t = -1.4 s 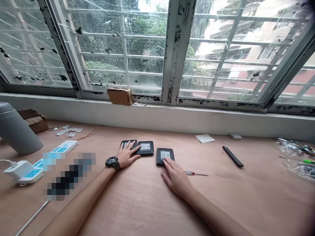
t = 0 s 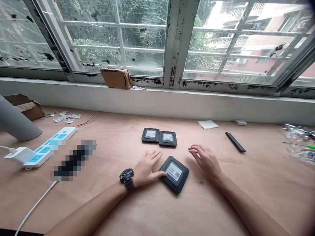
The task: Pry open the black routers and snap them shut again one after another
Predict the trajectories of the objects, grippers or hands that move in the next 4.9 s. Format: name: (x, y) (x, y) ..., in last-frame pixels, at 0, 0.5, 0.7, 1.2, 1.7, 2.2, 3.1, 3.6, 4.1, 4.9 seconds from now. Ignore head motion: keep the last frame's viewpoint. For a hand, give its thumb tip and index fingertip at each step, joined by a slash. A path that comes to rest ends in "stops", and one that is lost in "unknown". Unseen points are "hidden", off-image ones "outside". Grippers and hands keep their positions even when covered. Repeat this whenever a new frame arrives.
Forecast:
black square router with white label: (174, 174) (176, 172) (176, 173) (177, 173) (176, 174) (176, 174) (174, 171) (171, 170) (170, 169) (170, 167)
small red-handled screwdriver: (193, 151) (188, 156) (188, 157) (187, 157) (178, 156) (171, 155) (206, 158) stops
left hand: (167, 175)/(165, 154) (168, 179)/(168, 157) (165, 175)/(167, 157) (165, 177)/(168, 158) (158, 174)/(160, 155) (157, 170)/(159, 159) (170, 188)/(170, 156) (166, 186)/(167, 153) (165, 183)/(165, 151) (165, 183)/(164, 149)
right hand: (192, 152)/(190, 150) (195, 151)/(190, 149) (192, 153)/(188, 151) (194, 150)/(185, 147) (185, 151)/(181, 150) (175, 148)/(169, 141) (182, 162)/(179, 157) (169, 165)/(177, 158) (164, 162)/(174, 156) (164, 162)/(174, 157)

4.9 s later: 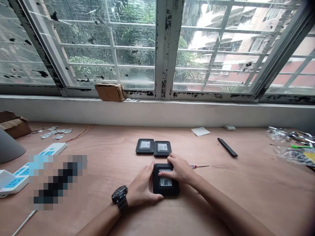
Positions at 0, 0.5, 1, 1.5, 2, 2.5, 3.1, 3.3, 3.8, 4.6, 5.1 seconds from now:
black square router with white label: (166, 180) (166, 180) (150, 175) (151, 175) (153, 176) (151, 180) (151, 180) (151, 180) (166, 182) (168, 183) (168, 184)
black router cover with metal plate inside: (166, 178) (167, 178) (172, 170) (175, 179) (178, 179) (177, 179) (177, 179) (176, 179) (196, 173) (168, 182) (168, 183)
left hand: (161, 199)/(158, 160) (162, 200)/(158, 160) (146, 193)/(146, 160) (148, 189)/(147, 165) (147, 191)/(146, 163) (142, 201)/(141, 167) unknown
right hand: (159, 174)/(169, 168) (166, 171)/(166, 167) (181, 169)/(180, 172) (189, 178)/(186, 183) (192, 177)/(190, 183) (191, 176)/(186, 173) (191, 200)/(182, 161) (189, 197)/(181, 161) (201, 172)/(194, 148) (158, 202)/(153, 171) (158, 203)/(154, 172)

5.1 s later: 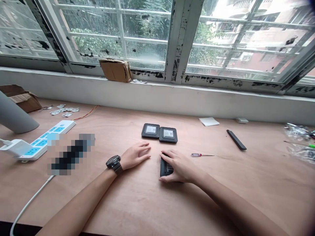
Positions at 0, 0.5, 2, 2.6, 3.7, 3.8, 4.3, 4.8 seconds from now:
black square router with white label: (172, 168) (171, 169) (174, 167) (176, 169) (175, 170) (175, 170) (175, 170) (160, 171)
small red-handled screwdriver: (201, 155) (201, 155) (198, 153) (190, 154) (173, 150) (173, 150) (192, 144) (200, 151)
left hand: (150, 157)/(152, 148) (150, 157)/(152, 148) (156, 165)/(164, 158) (163, 179)/(166, 156) (150, 160)/(152, 151) (150, 160)/(152, 152) (155, 165)/(161, 155) (163, 193)/(168, 174)
right hand: (162, 183)/(159, 156) (162, 184)/(159, 155) (198, 154)/(195, 152) (197, 150)/(190, 145) (174, 144)/(172, 146) (175, 144)/(170, 145) (196, 139)/(199, 141) (197, 153)/(198, 152)

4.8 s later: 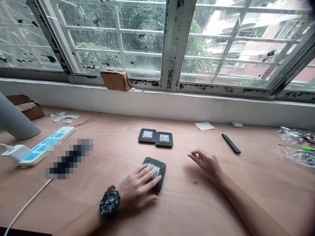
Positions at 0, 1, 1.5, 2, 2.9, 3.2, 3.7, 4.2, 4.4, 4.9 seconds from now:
black square router with white label: (147, 136) (147, 136) (153, 138) stops
black square router with white label: (164, 140) (164, 140) (164, 140) (164, 140) (164, 171) (164, 171) (162, 168) (170, 177) stops
black square router with white label: (153, 174) (131, 133) (137, 136) stops
small red-handled screwdriver: (196, 155) hidden hidden hidden (192, 159) (191, 160) (193, 158) (185, 162) (181, 162) (178, 161)
left hand: (156, 197)/(162, 178) (140, 139)/(140, 130) (145, 144)/(147, 136) (155, 146)/(155, 136) (159, 193)/(159, 173) (162, 193)/(158, 178) (149, 164)/(155, 156) (167, 198)/(166, 176) (167, 198)/(166, 176) (165, 198)/(164, 172)
right hand: (191, 156)/(192, 156) (184, 162)/(183, 162) (182, 164)/(181, 164) (182, 164)/(180, 163) (186, 158)/(185, 157) (185, 159)/(184, 158) (187, 158)/(186, 156) (193, 153)/(189, 154) (188, 156)/(185, 156) (182, 155)/(177, 153)

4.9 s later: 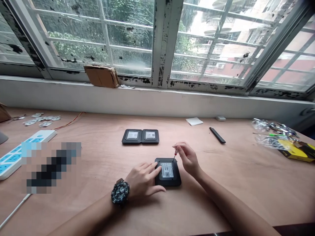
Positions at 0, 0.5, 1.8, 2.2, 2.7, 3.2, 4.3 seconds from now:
black square router with white label: (167, 172) (168, 172) (168, 172) (167, 171) (166, 172) (166, 171) (152, 169)
small red-handled screwdriver: (175, 154) (169, 155) (182, 154) (186, 152) stops
black router cover with metal plate inside: hidden hidden hidden hidden hidden (166, 169) (178, 167)
left hand: (165, 191)/(162, 167) (153, 185)/(156, 158) (159, 193)/(159, 155) (163, 189)/(162, 155) (161, 189)/(160, 153) (161, 189)/(158, 151) (144, 186)/(143, 151)
right hand: (179, 148)/(173, 147) (178, 149)/(175, 151) (179, 156)/(176, 155) (168, 166)/(172, 161) (159, 166)/(169, 159) (161, 167)/(171, 159) (190, 166)/(186, 169)

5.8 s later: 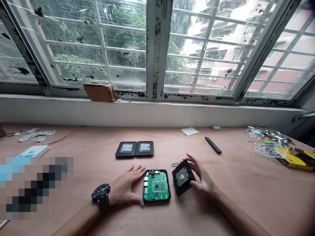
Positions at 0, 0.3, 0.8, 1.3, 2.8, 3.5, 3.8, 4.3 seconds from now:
small red-handled screwdriver: (178, 164) (178, 164) (178, 164) (178, 164) (178, 164) (178, 163) (175, 166) (169, 168)
black router cover with metal plate inside: (183, 177) (178, 177) (155, 185) (154, 186) hidden hidden hidden hidden
left hand: (142, 206)/(148, 168) (138, 191)/(142, 167) (137, 185)/(141, 170) (137, 185)/(141, 171) (146, 204)/(155, 195) (141, 188)/(149, 179) (145, 203)/(150, 176) (144, 194)/(148, 173)
right hand: (191, 182)/(188, 155) (176, 178)/(171, 155) (144, 208)/(142, 173) (142, 210)/(142, 175) (164, 209)/(156, 174) (178, 162)/(175, 161) (174, 166)/(172, 166) (175, 160)/(171, 156)

